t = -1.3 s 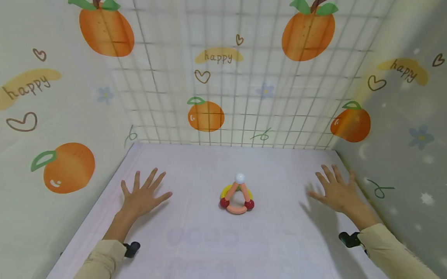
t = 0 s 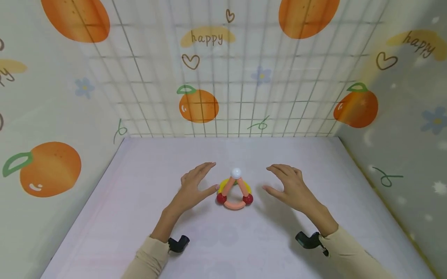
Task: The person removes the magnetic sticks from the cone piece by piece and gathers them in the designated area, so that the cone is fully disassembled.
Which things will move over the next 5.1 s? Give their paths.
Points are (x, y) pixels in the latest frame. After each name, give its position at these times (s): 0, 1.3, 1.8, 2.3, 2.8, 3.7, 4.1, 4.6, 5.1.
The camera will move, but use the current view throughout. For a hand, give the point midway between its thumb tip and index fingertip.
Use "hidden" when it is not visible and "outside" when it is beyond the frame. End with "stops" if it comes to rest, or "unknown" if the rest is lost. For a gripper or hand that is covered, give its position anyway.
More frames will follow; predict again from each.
white magnetic ball: (236, 173) (236, 173) (236, 173) (237, 172) (236, 171) (270, 151) (270, 152) (274, 157) (273, 162)
left hand: (215, 175) (234, 177) stops
right hand: (263, 179) (239, 176) (234, 175) (234, 175) (232, 176) (267, 152) (268, 154) (272, 158) (272, 162)

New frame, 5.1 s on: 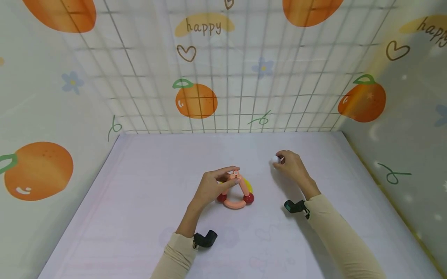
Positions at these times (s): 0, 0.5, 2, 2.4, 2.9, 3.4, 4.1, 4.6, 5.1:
straight pink magnetic stick: (243, 186) (243, 186) (250, 186) (255, 187) (263, 189) (267, 191) (267, 195) (267, 198) (267, 199)
right hand: (274, 160) (270, 157) (249, 180) (258, 182) (270, 185) (275, 188) (278, 194) (277, 199) (276, 200)

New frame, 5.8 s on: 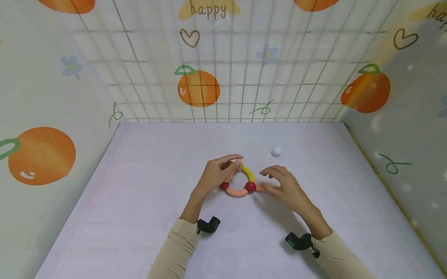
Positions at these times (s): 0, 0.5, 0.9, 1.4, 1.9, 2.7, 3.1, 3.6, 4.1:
straight pink magnetic stick: (230, 176) (230, 176) (228, 173) (222, 172) (217, 173) (208, 179) (207, 183) (206, 184) (198, 182)
left hand: (239, 161) (238, 161) (234, 163) (222, 164) (211, 166) (197, 174) (194, 179) (194, 182) (207, 174)
right hand: (259, 180) (246, 186) stops

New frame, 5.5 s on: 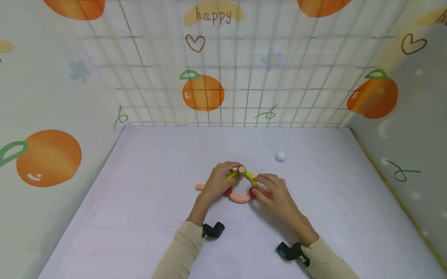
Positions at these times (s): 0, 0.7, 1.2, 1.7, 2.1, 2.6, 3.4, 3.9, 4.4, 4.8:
straight pink magnetic stick: (242, 170) (242, 168) (242, 167) (245, 167) (244, 163) (270, 147) (282, 157) (281, 160) (281, 163) (283, 165)
right hand: (250, 187) (238, 171) (239, 170) (244, 169) (244, 162) (273, 144) (284, 154) (284, 157) (288, 160) (293, 163)

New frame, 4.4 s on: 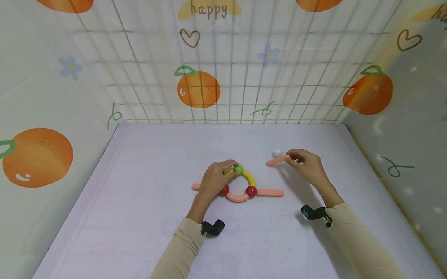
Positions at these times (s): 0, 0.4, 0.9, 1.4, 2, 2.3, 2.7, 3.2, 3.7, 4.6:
straight pink magnetic stick: (270, 192) (270, 192) (270, 192) (270, 192) (270, 192) (270, 192) (270, 192) (267, 192) (267, 194) (282, 176)
left hand: (238, 171) (238, 171) (238, 170) (236, 168) (247, 179) (248, 187) (252, 191) stops
right hand: (284, 157) (289, 160) (290, 163) (287, 164) (274, 174) (270, 182) (269, 188) (269, 193) (269, 194) (283, 179)

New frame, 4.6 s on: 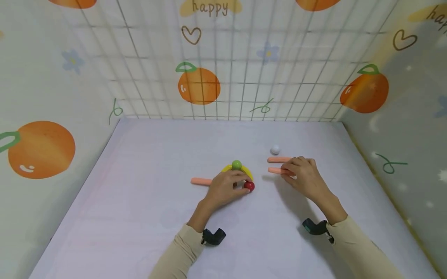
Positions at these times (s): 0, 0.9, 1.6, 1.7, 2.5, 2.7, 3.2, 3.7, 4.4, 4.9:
straight pink magnetic stick: (202, 181) (202, 181) (202, 181) (202, 181) (202, 181) (202, 181) hidden hidden hidden (212, 194)
yellow and pink magnetic ring with red and green balls: (236, 181) (236, 181) (236, 181) (236, 181) (236, 181) (236, 181) (236, 181) (237, 179) (230, 169) (228, 169)
left hand: (248, 186) (249, 187) (249, 186) (248, 186) (249, 186) (248, 185) (227, 174) (221, 181) (224, 180) (224, 179)
right hand: (280, 175) (280, 167) (279, 165) (279, 165) (275, 167) (271, 171) (269, 176) (264, 180) (262, 183) (259, 185)

